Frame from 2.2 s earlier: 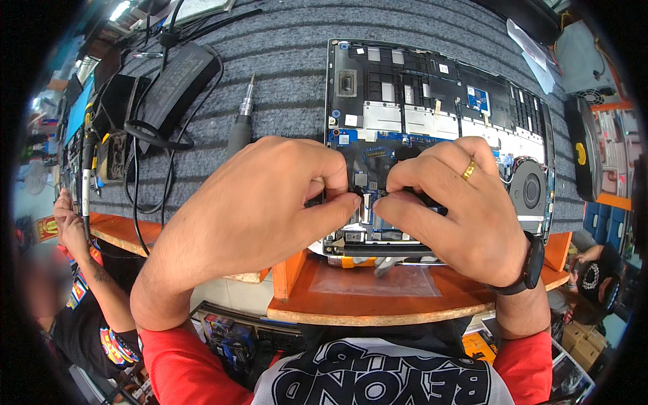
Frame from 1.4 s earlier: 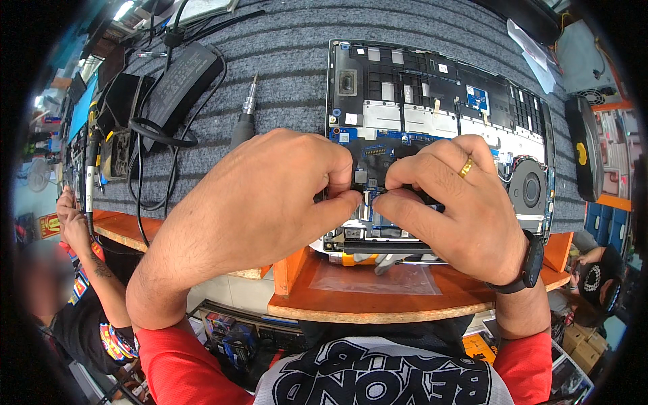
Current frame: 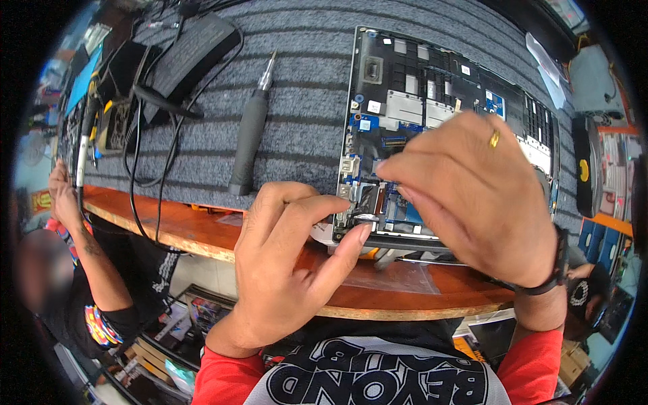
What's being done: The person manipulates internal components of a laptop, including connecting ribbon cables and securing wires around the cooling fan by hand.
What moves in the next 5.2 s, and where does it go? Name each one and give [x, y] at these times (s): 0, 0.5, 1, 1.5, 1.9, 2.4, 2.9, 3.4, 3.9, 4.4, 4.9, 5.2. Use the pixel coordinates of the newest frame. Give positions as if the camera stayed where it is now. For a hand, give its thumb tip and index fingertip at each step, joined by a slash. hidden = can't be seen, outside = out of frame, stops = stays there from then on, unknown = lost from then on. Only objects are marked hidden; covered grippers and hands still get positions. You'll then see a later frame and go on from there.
left hand: [347, 231]/[337, 209] [354, 226]/[338, 213] [351, 230]/[338, 216] [347, 228]/[340, 218] [347, 229]/[340, 217] [356, 230]/[345, 209] [356, 228]/[348, 209] [356, 229]/[350, 211] [354, 228]/[347, 211] [346, 231]/[341, 214] [356, 229]/[350, 212] [357, 230]/[351, 211]
right hand: [419, 199]/[401, 180] [389, 212]/[382, 190] [386, 198]/[378, 182] [386, 199]/[380, 183] [390, 199]/[379, 178] [388, 202]/[380, 186] [388, 203]/[382, 185] [387, 194]/[377, 172] [369, 201]/[364, 179] [373, 195]/[365, 170] [378, 197]/[373, 174] [377, 198]/[373, 178]

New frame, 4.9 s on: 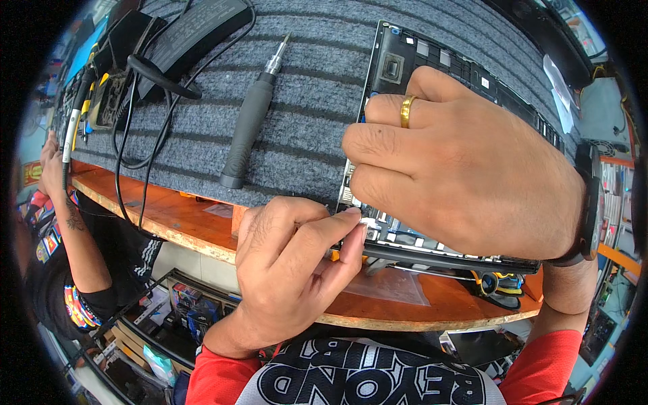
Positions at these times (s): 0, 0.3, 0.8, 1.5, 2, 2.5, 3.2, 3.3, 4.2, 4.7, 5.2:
left hand: [354, 235]/[351, 218] [355, 236]/[353, 217] [354, 237]/[353, 218] [344, 234]/[348, 207] [343, 238]/[359, 205] [346, 237]/[344, 218] [349, 241]/[340, 223] [353, 244]/[340, 224] [377, 258]/[348, 211] [377, 257]/[356, 213] [380, 257]/[352, 206]
right hand: [383, 205]/[381, 180] [382, 206]/[381, 184] [378, 219]/[383, 198] [405, 205]/[410, 181] [395, 208]/[403, 186] [394, 205]/[389, 194] [378, 219]/[379, 202] [376, 221]/[377, 205] [386, 215]/[385, 187] [389, 201]/[388, 183] [384, 206]/[382, 186]

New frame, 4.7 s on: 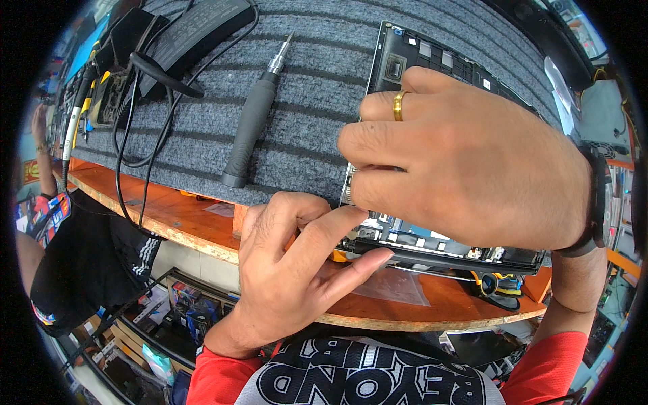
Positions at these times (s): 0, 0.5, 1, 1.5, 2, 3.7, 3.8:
right hand: [389, 201]/[388, 183] [384, 206]/[382, 186] [384, 206]/[382, 186] [382, 203]/[384, 180] [423, 201]/[403, 192] [459, 232]/[398, 213] [458, 232]/[398, 212]

